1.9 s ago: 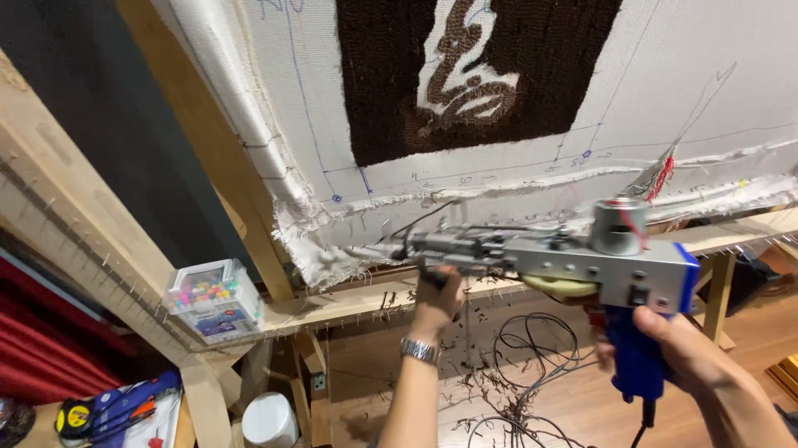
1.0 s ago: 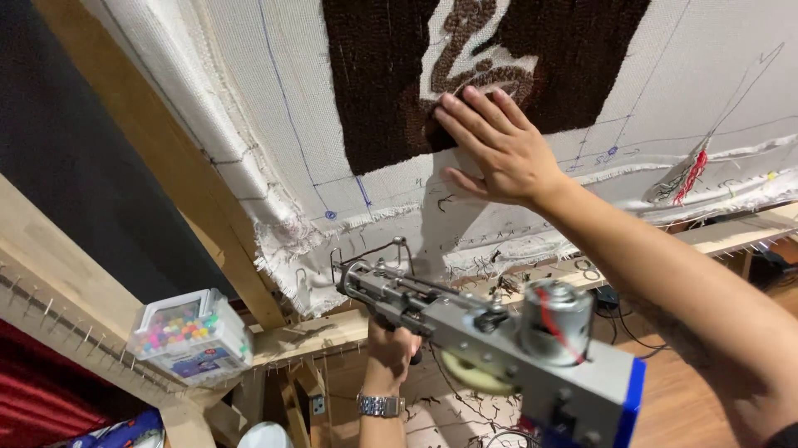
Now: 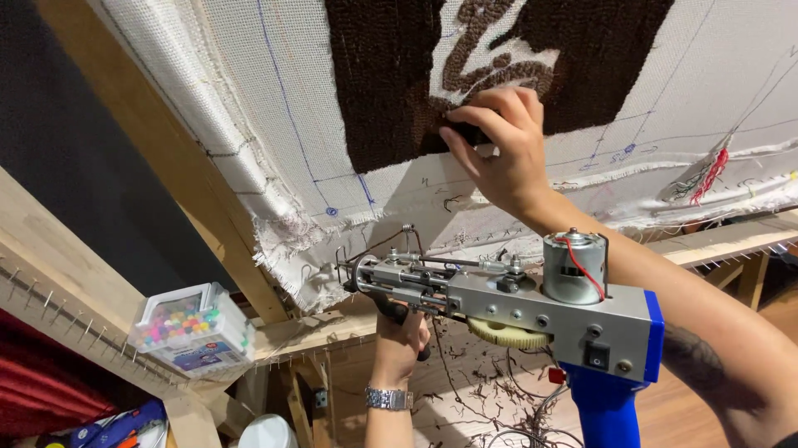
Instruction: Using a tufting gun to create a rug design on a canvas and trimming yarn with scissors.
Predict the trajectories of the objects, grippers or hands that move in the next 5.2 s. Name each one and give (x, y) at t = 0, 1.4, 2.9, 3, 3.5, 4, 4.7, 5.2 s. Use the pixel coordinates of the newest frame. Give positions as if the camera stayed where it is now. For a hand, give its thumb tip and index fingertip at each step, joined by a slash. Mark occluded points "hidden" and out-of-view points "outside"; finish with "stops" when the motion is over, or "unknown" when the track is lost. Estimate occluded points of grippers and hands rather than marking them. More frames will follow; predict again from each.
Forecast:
silver and blue tufting gun: (549, 317) (541, 319) (623, 292) (629, 290) (632, 282) (615, 303) (658, 299) (659, 301)
left hand: (427, 316)/(420, 324) (421, 322)/(416, 331) (471, 303)/(474, 313) (485, 308)/(488, 323) (498, 318)/(496, 312) (505, 306)/(508, 312) (520, 327)/(520, 327) (528, 335)/(526, 349)
right hand: (443, 127)/(451, 117) (431, 132)/(434, 122) (756, 334)/(646, 321) (686, 343)/(653, 340) (684, 319)/(667, 334) (683, 354)/(708, 381) (699, 336)/(666, 320) (711, 334)/(667, 322)

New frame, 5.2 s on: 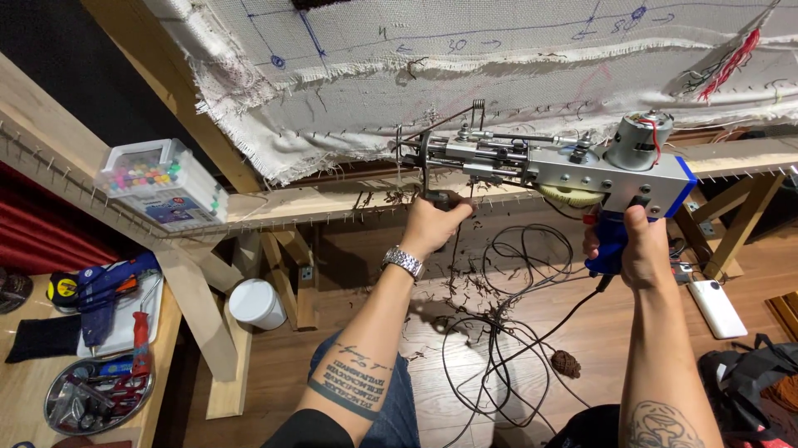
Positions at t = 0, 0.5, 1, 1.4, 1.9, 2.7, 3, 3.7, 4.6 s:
silver and blue tufting gun: (598, 178) (595, 180) (595, 178) (594, 178) (569, 204) (701, 56) (643, 39) (577, 40) (473, 68)
left hand: (466, 208)/(460, 220) (469, 203)/(463, 217) (469, 208)/(463, 212) (464, 208)/(459, 221) (444, 201)/(439, 198) (501, 73)/(503, 62) (480, 63)/(477, 53) (467, 47)/(465, 41) (427, 46)/(430, 30)
right hand: (632, 208)/(606, 205) (626, 209)/(603, 203) (629, 211)/(605, 204) (623, 212)/(593, 218) (554, 261)/(561, 277) (644, 252)/(639, 226) (576, 212)/(579, 181) (529, 185)/(530, 163) (428, 193)/(456, 173)

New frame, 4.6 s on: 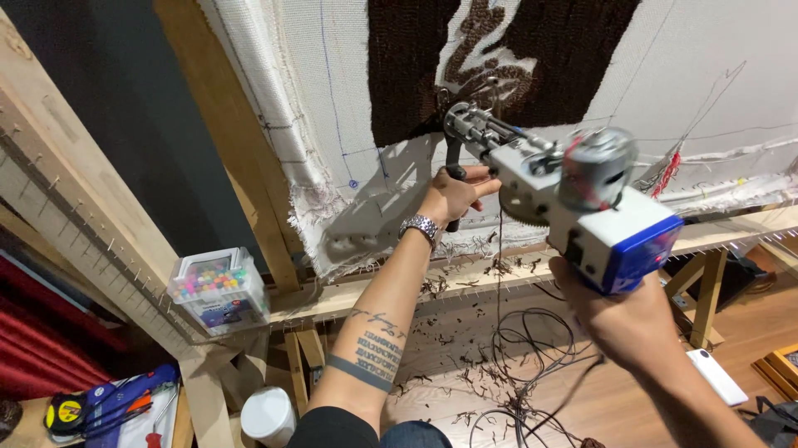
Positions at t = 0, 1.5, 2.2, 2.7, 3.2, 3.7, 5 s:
silver and blue tufting gun: (549, 197) (623, 195) (678, 210) (695, 210) (708, 211) (635, 195) (546, 190)
left hand: (502, 182)/(490, 170) (511, 194)/(521, 180) (543, 205)/(543, 210) (546, 201)/(544, 209) (550, 201)/(561, 201) (528, 190)/(530, 195) (481, 174)/(481, 179)
right hand: (554, 273)/(563, 260) (612, 273)/(600, 244) (664, 289)/(640, 254) (681, 299)/(648, 261) (699, 299)/(664, 259) (626, 269)/(615, 240) (526, 260)/(519, 251)

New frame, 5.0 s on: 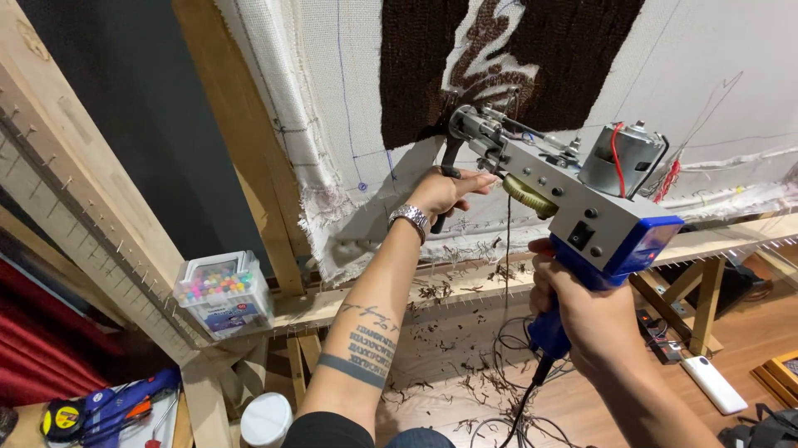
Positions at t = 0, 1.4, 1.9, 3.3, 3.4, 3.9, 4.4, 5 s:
silver and blue tufting gun: (559, 193) (667, 231) (696, 274) (489, 367) stops
small steel scissors: (589, 261) (589, 261) (589, 261) (589, 261) (589, 261) (589, 261) (596, 265) (613, 245)
left hand: (493, 177)/(491, 183) (580, 216)/(585, 222) (577, 272)/(565, 287) (512, 351)/(493, 340) (510, 351)/(493, 340) (545, 321)/(543, 318) (518, 133)/(517, 101) (498, 121)/(496, 79)
right hand: (541, 261)/(533, 251) (696, 295)/(663, 273) (762, 321)/(711, 304) (654, 328)/(655, 337) (648, 328)/(651, 336) (648, 265)/(632, 251) (634, 271)/(620, 263) (596, 232)/(593, 216)

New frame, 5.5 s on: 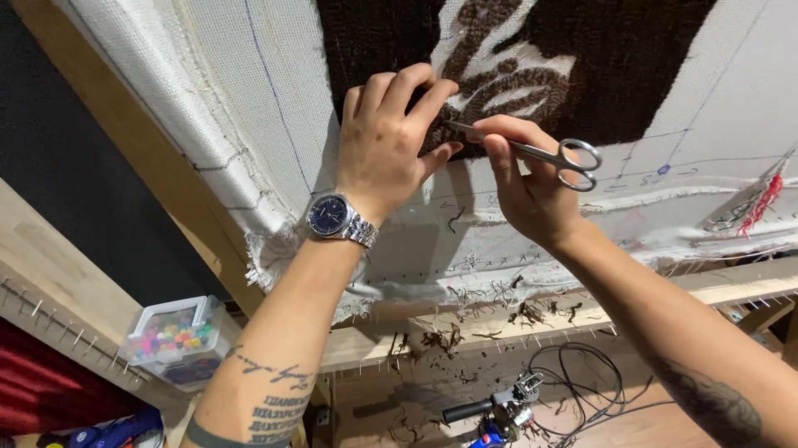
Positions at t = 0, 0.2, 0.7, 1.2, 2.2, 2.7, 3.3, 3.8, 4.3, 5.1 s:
small steel scissors: (530, 151) (517, 152) (506, 154) (504, 155) (499, 157) (497, 157) (501, 157) (497, 154) (502, 154) (503, 159)
left hand: (471, 141)/(449, 87) (461, 143)/(442, 90) (433, 137)/(434, 119) (432, 137)/(432, 117) (425, 138)/(433, 106) (421, 141)/(434, 105) (426, 142)/(431, 105) (426, 142)/(434, 103) (428, 141)/(434, 105) (433, 137)/(434, 107)
right hand: (494, 142)/(482, 127) (486, 142)/(471, 132) (467, 139)/(462, 131) (468, 138)/(462, 131) (455, 137)/(449, 129) (452, 134)/(449, 128) (462, 138)/(453, 130) (458, 134)/(449, 127) (462, 135)/(453, 127) (467, 138)/(458, 130)

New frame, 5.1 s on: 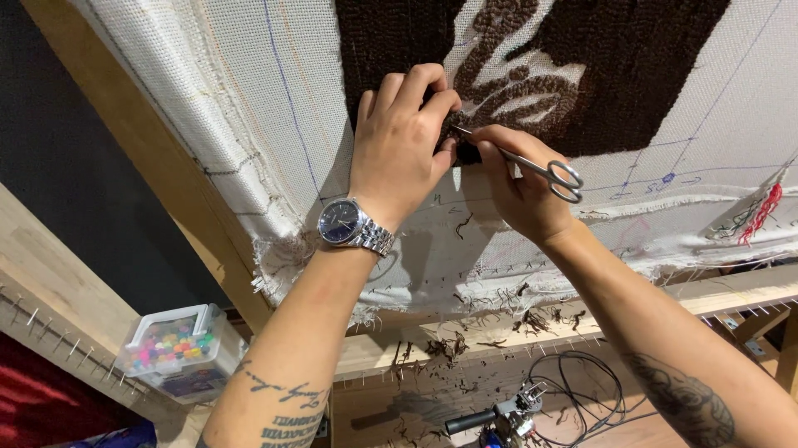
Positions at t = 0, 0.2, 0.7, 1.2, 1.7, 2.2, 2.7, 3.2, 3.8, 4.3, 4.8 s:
right hand: (487, 142)/(478, 134) (480, 140)/(474, 134) (485, 142)/(475, 132) (490, 144)/(479, 134) (472, 138)/(469, 134) (474, 139)/(465, 132) (482, 141)/(473, 133) (487, 142)/(476, 134) stops

